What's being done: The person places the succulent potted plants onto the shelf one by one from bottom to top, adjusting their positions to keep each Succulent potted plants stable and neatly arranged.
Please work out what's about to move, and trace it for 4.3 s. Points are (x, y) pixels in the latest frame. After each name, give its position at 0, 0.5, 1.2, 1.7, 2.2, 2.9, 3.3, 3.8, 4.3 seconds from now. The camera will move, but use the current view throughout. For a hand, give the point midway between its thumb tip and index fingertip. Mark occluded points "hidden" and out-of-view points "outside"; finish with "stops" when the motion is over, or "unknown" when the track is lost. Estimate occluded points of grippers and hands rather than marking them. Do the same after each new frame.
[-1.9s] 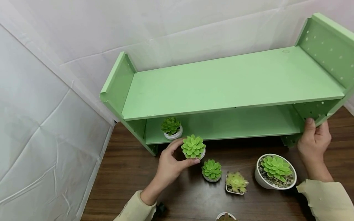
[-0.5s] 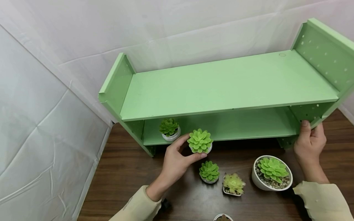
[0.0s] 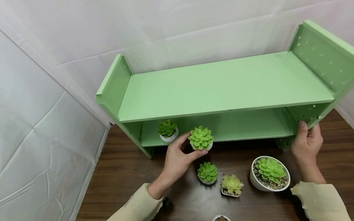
green succulent in small round white pot: (201, 140) (202, 135) (203, 132) (203, 130) (204, 129) (207, 128) stops
left hand: (201, 139) (201, 134) (202, 131) (201, 129) (202, 128) (205, 127) (206, 126) (206, 126) (203, 129)

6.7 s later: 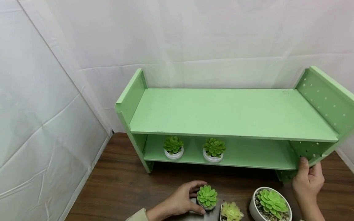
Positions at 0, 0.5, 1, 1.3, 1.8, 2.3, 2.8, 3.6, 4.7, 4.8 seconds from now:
green succulent in small round white pot: (207, 197) (207, 197) (207, 197) (207, 197) (207, 195) (207, 193) (207, 191) (207, 189) (215, 186) (216, 186)
left hand: (207, 193) (207, 194) (208, 195) (208, 196) (207, 194) (207, 191) (206, 189) (207, 186) (215, 183) (216, 183)

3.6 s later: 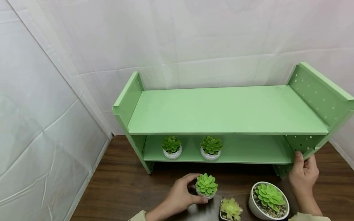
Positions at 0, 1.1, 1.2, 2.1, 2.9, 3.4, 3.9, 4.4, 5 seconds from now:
green succulent in small round white pot: (206, 186) (214, 183) (214, 182) (233, 176) (244, 170) (249, 165) (251, 160) (255, 157) (254, 153)
left hand: (206, 184) (214, 180) (215, 180) (233, 175) (241, 168) (246, 163) (249, 158) (251, 155) (252, 153)

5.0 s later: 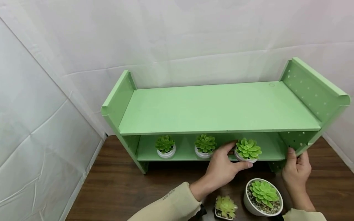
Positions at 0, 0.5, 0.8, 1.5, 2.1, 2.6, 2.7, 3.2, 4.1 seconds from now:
left hand: (246, 150) (246, 149) (246, 148) (245, 146) (242, 146) (243, 151) (243, 152) (237, 160) (222, 193)

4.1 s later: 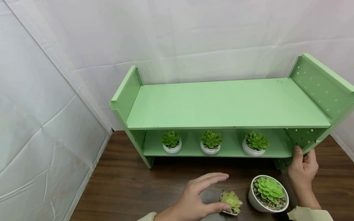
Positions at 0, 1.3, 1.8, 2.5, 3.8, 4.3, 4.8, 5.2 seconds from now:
left hand: (228, 189) outside outside outside outside outside outside (215, 218)

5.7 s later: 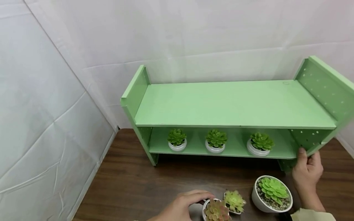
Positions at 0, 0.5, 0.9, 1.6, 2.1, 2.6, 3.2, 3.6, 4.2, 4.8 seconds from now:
reddish succulent in round white pot: (216, 212) (208, 193) (203, 182) (194, 170) (186, 163) (178, 153) (172, 144) (170, 139) (170, 132) (168, 125)
left hand: (212, 206) (208, 189) (203, 180) (194, 169) (187, 162) (179, 153) (173, 145) (172, 140) (171, 133) (169, 128)

